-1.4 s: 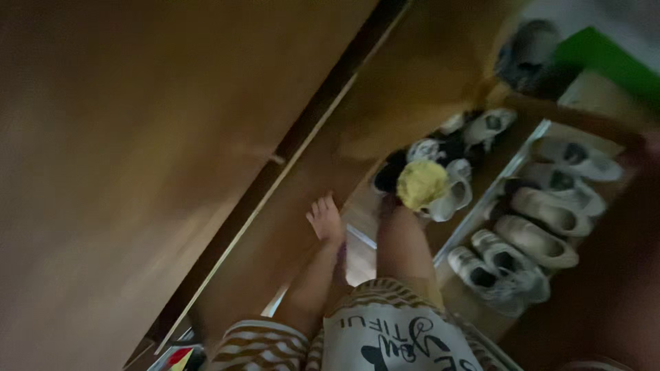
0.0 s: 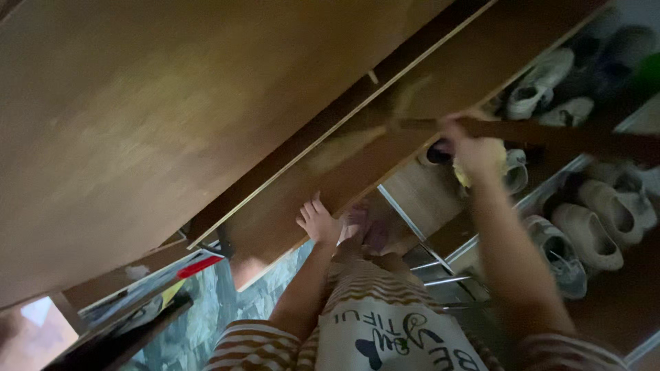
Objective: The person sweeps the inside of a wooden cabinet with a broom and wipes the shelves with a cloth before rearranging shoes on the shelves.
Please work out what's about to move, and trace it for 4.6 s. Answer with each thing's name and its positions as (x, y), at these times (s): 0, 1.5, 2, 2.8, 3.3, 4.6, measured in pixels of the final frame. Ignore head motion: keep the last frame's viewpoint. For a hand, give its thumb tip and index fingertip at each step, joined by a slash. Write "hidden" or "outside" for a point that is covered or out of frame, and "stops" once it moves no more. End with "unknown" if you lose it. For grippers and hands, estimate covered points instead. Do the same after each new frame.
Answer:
straw broom with wooden handle: (428, 126) (354, 155) (399, 176) (328, 177) (396, 193) (383, 206)
left hand: (344, 215)/(317, 194) (322, 233)/(303, 210) (323, 236)/(294, 216) (305, 246)/(289, 238) (299, 247)/(287, 238) (268, 268)/(244, 248)
right hand: (443, 124)/(444, 124) (349, 144)/(353, 146) (415, 159)/(425, 169) (339, 168)/(353, 182) (421, 176)/(427, 188) (411, 196)/(403, 188)

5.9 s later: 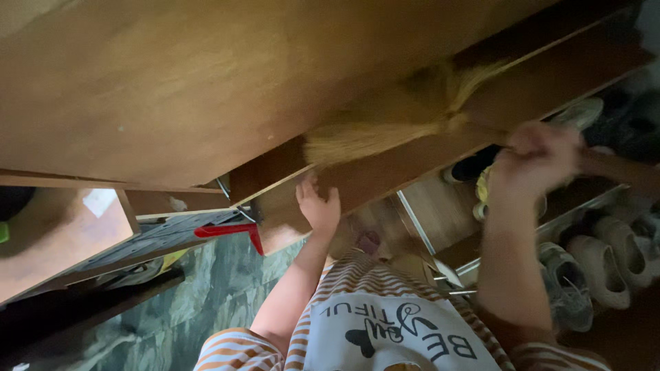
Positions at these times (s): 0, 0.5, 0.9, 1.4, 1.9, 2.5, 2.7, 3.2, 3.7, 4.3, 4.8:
straw broom with wooden handle: (480, 128) (401, 120) (468, 157) (382, 130) (424, 180) (351, 176) (366, 201) (358, 172) (441, 125) (449, 127) (432, 116)
left hand: (332, 191)/(313, 174) (359, 181)/(356, 170) (384, 190)/(375, 164) (385, 183)/(379, 142) (406, 207)/(402, 161) (351, 198)/(337, 165) (364, 209)/(352, 168) (357, 187)/(342, 150) (391, 182)/(387, 144) (401, 175)/(397, 132) (409, 183)/(409, 148)
right hand: (546, 133)/(546, 147) (404, 114)/(406, 118) (529, 151)/(532, 170) (410, 145)/(420, 154) (584, 208)/(564, 234) (414, 174)/(420, 189) (489, 187)/(492, 211) (423, 161)/(433, 172) (592, 160)/(576, 185) (620, 162)/(591, 173) (495, 121)/(492, 133)

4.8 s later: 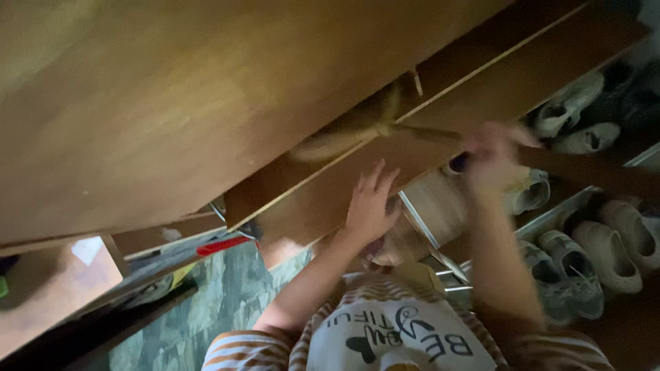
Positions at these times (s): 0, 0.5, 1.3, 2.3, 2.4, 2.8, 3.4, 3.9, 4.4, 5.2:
straw broom with wooden handle: (415, 133) (548, 184) (563, 178) (466, 249) (413, 250) (197, 353) outside outside outside (218, 288)
left hand: (399, 202)/(395, 167) (412, 202)/(409, 160) (437, 202)/(445, 161) (455, 191)/(457, 152) (397, 179)/(406, 171) outside outside outside (233, 325)/(223, 324) (218, 256)/(216, 256)
right hand: (480, 134)/(478, 147) (638, 186)/(626, 208) outside/(653, 225) (411, 182)/(413, 154) (368, 196)/(366, 163) (217, 295)/(206, 260) outside outside (211, 360)/(206, 348) (211, 280)/(195, 263)

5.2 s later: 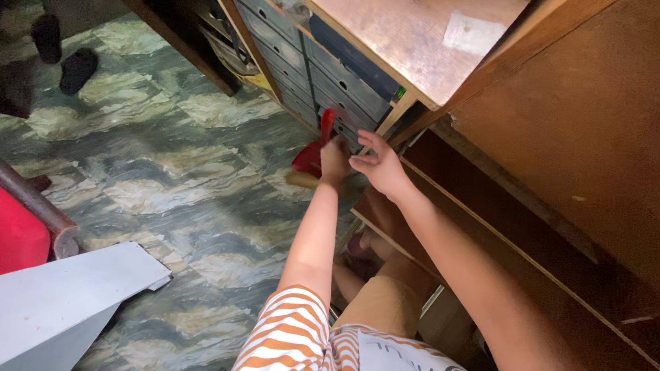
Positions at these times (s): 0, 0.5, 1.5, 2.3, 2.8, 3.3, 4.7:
straw broom with wooden handle: (332, 165) (379, 145) (379, 145) hidden hidden hidden hidden
left hand: (350, 142)/(348, 138) (393, 180)/(399, 170) (548, 354)/(556, 346) (513, 326)/(548, 336) (516, 346)/(563, 361) outside outside
right hand: (354, 162)/(362, 133) (401, 173)/(399, 168) (533, 354)/(525, 344) (521, 333)/(516, 328) (523, 348)/(517, 343) outside outside

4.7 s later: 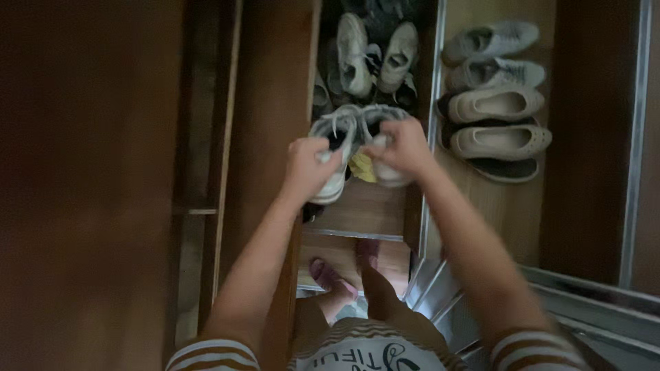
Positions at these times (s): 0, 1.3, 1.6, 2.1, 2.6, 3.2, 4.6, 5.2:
grey and white sneaker: (332, 153) (354, 169) (368, 163) (341, 105) (330, 99) (319, 122) outside outside
grey and white sneaker: (387, 144) (506, 34) (458, 126) (440, 113) (416, 99) (407, 118) outside (262, 370)
left hand: (342, 156)/(326, 156) (371, 158)/(374, 148) (378, 138)/(368, 130) (361, 98)/(355, 94) (355, 101)/(352, 99) (283, 139)/(290, 126) outside outside
right hand: (372, 151)/(391, 145) (486, 118)/(494, 111) (466, 160)/(473, 155) (451, 114)/(453, 109) (422, 98)/(433, 108) (446, 117)/(434, 104) outside outside

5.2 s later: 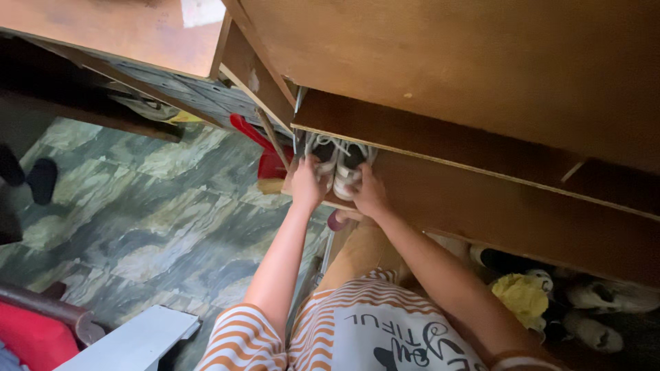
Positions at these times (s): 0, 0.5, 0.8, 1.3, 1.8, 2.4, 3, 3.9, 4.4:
grey and white sneaker: (322, 163) (330, 151) (330, 151) (330, 151) hidden hidden hidden hidden hidden
grey and white sneaker: (351, 168) (353, 163) (368, 147) (368, 147) (368, 147) (368, 147) (368, 147) hidden hidden
left hand: (327, 175)/(317, 159) (367, 180)/(367, 164) (514, 192)/(521, 184) (608, 308)/(610, 306) (574, 328)/(576, 327) (491, 292)/(489, 290) (508, 317)/(511, 318) outside outside
right hand: (344, 192)/(358, 166) (371, 179)/(380, 161) (489, 183)/(490, 179) (571, 293)/(575, 287) (556, 328)/(547, 324) (490, 300)/(486, 299) (510, 322)/(504, 321) outside outside

